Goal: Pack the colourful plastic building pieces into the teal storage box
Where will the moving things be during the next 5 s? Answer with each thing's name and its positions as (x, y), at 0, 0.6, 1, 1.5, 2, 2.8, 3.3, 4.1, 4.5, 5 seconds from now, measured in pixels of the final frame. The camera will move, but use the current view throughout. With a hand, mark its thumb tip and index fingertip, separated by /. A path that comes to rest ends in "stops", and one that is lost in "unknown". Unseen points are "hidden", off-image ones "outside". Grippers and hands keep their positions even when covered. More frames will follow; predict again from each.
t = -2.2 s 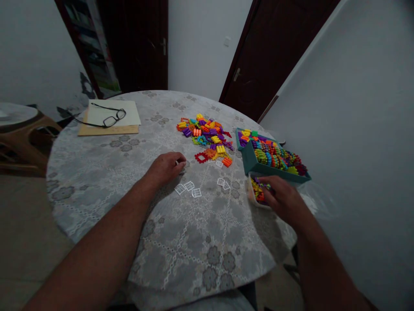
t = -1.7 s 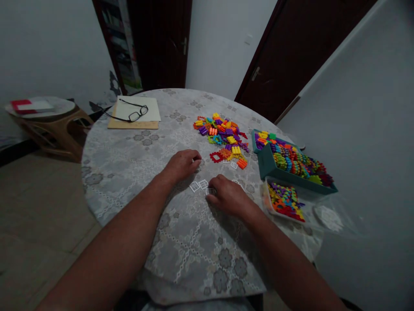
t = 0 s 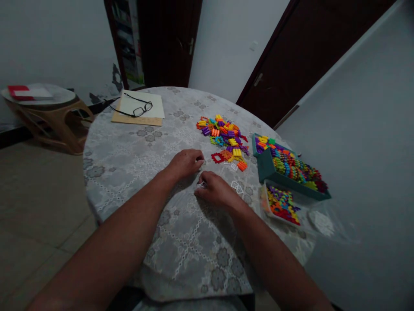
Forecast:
white square piece: (201, 185) (217, 180) hidden hidden hidden hidden hidden hidden hidden hidden
white lattice piece: (235, 185) (234, 182) (233, 180) (233, 182) (220, 179) hidden hidden hidden hidden hidden
white curved piece: (240, 189) hidden hidden hidden hidden (231, 187) (224, 187) (219, 175) hidden hidden
stack of white pieces: (202, 162) (216, 180) (214, 179) (216, 182) (217, 179) (215, 178) (215, 177) (215, 175) (212, 175) (211, 175)
left hand: (201, 162)/(203, 163) (215, 182)/(216, 180) (212, 179)/(212, 180) (215, 181)/(214, 182) (216, 180)/(215, 180) (213, 182)/(214, 181) (213, 180)/(213, 181) (210, 180)/(213, 179) (208, 179)/(212, 178) (209, 179)/(212, 176)
right hand: (198, 192)/(199, 187) (215, 184)/(215, 163) (229, 184)/(229, 175) (234, 186)/(233, 182) (223, 185)/(217, 181) (231, 189)/(235, 188) (225, 192)/(226, 190) (224, 179)/(220, 170) (227, 170)/(224, 165) (231, 167)/(229, 163)

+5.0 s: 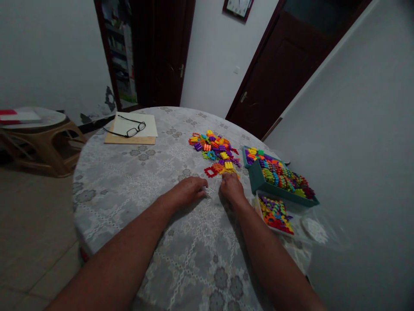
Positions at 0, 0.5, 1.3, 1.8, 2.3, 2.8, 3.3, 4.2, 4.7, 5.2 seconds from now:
white lattice piece: (224, 176) (222, 175) (218, 178) (207, 185) hidden hidden hidden hidden hidden hidden
small white piece: hidden hidden hidden hidden (227, 181) (226, 181) (225, 182) (210, 191) hidden hidden
stack of white pieces: (206, 190) (206, 191) (204, 190) (206, 187) (205, 191) (206, 192) (205, 192) (207, 191) (205, 189) (233, 179)
left hand: (204, 195)/(207, 191) (204, 195)/(207, 191) (202, 194)/(203, 191) (199, 192)/(206, 185) (201, 194)/(204, 193) (204, 194)/(204, 192) (204, 194)/(203, 193) (204, 193)/(203, 193) (201, 193)/(205, 190) (200, 186)/(205, 185)
right hand: (225, 181)/(223, 176) (221, 178)/(221, 175) (220, 181)/(219, 181) (213, 189)/(208, 187) (228, 182)/(224, 179) (227, 182)/(228, 182) (226, 185)/(227, 185) (214, 192)/(211, 192) (207, 198)/(203, 190) (230, 181)/(229, 174)

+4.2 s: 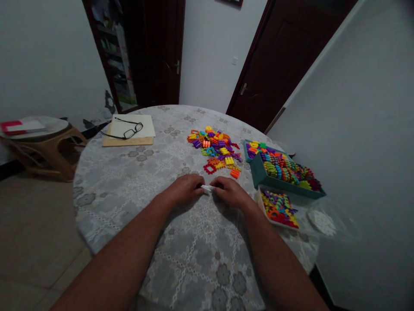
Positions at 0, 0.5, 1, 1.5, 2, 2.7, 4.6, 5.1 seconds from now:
stack of white pieces: (207, 188) (205, 186) (231, 174) (327, 204) hidden hidden hidden hidden
purple ridged block: hidden hidden hidden hidden hidden hidden (196, 184) (201, 200)
left hand: (204, 191)/(203, 190) (201, 191)/(205, 187) (199, 183)/(204, 182) (200, 184)/(200, 181) (200, 184)/(200, 181) (197, 166)/(199, 162) (217, 168)/(213, 170) (219, 174)/(214, 174)
right hand: (214, 189)/(211, 189) (207, 195)/(202, 187) (229, 177)/(228, 170) (328, 201)/(325, 195) (322, 208)/(314, 202) (205, 206)/(198, 195) (203, 201)/(200, 200) (219, 191)/(219, 189)

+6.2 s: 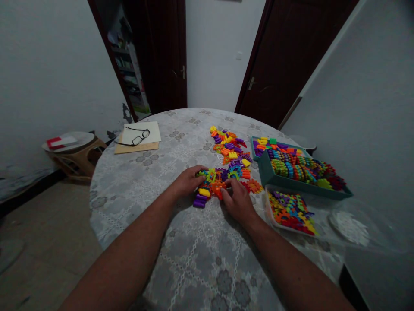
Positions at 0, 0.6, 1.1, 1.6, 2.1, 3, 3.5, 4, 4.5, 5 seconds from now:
stack of green and yellow gear pieces: (204, 176) (203, 175) (202, 175) (205, 170) (215, 178) (218, 177) (220, 180) (259, 167) (291, 172) (282, 167)
left hand: (207, 180)/(210, 173) (203, 178)/(208, 169) (209, 179)/(209, 169) (207, 174)/(211, 164) (213, 181)/(221, 173) (217, 177)/(221, 173) (216, 183)/(222, 165) (211, 171)/(211, 163) (207, 174)/(210, 173) (200, 172)/(203, 170)
right hand: (224, 189)/(223, 186) (228, 186)/(226, 181) (226, 187)/(225, 182) (229, 185)/(226, 181) (225, 188)/(223, 184) (222, 187)/(220, 178) (220, 188)/(219, 173) (263, 175)/(258, 165) (300, 177)/(290, 169) (289, 176)/(282, 166)

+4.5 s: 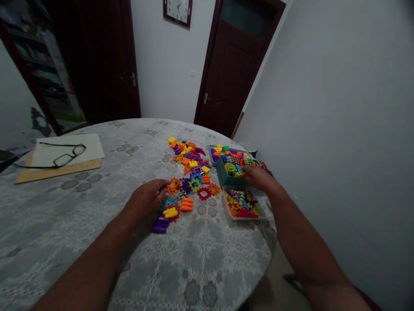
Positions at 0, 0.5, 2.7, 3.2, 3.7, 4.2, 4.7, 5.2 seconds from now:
orange ridged block: (187, 205) (187, 205) (175, 229) (167, 242) (177, 232) (187, 223) hidden hidden
yellow ridged block: (170, 213) (170, 213) (172, 226) (175, 224) (179, 222) (182, 221) hidden hidden
purple ridged block: (160, 225) (160, 225) (160, 225) (153, 236) (151, 240) (173, 217) hidden hidden
blue gear piece: (169, 203) (169, 203) (169, 208) (167, 208) (165, 207) (163, 206) (163, 205) (159, 202)
left hand: (168, 189)/(172, 187) (160, 188)/(163, 185) (163, 209)/(172, 200) unknown
right hand: (246, 176)/(240, 171) (239, 176)/(233, 169) (173, 231)/(166, 225) (159, 246)/(154, 236) (155, 248)/(147, 233) (177, 223)/(171, 208) (224, 157)/(223, 155) (236, 139)/(238, 142)

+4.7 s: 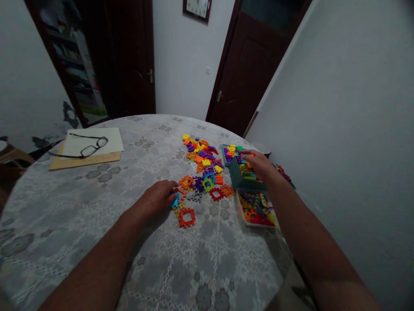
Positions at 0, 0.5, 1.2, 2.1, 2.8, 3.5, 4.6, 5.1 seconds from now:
blue gear piece: (176, 201) (173, 199) (176, 201) (172, 189) (170, 182) (167, 187) (173, 195) (180, 197)
orange square gear frame: (187, 218) (187, 218) (187, 218) (186, 207) (178, 200) (178, 197) (177, 200) (182, 204)
small yellow toothed piece: (178, 210) (178, 210) (178, 210) (178, 210) (178, 210) (190, 225) stops
grey gear piece: (195, 197) (195, 197) (195, 197) (195, 197) (195, 197) (195, 197) (189, 211) (188, 201)
left hand: (175, 195)/(179, 189) (175, 204)/(179, 189) (173, 213)/(183, 192) (172, 194)/(172, 192) (173, 186)/(173, 187) (172, 193)/(171, 191) (179, 201)/(183, 195) (180, 205)/(185, 193)
right hand: (240, 158)/(239, 155) (252, 139)/(253, 142) (199, 195)/(196, 188) (191, 204)/(188, 200) (183, 215)/(182, 212) (201, 225)/(198, 225) (194, 207)/(191, 208) (190, 204)/(190, 207)

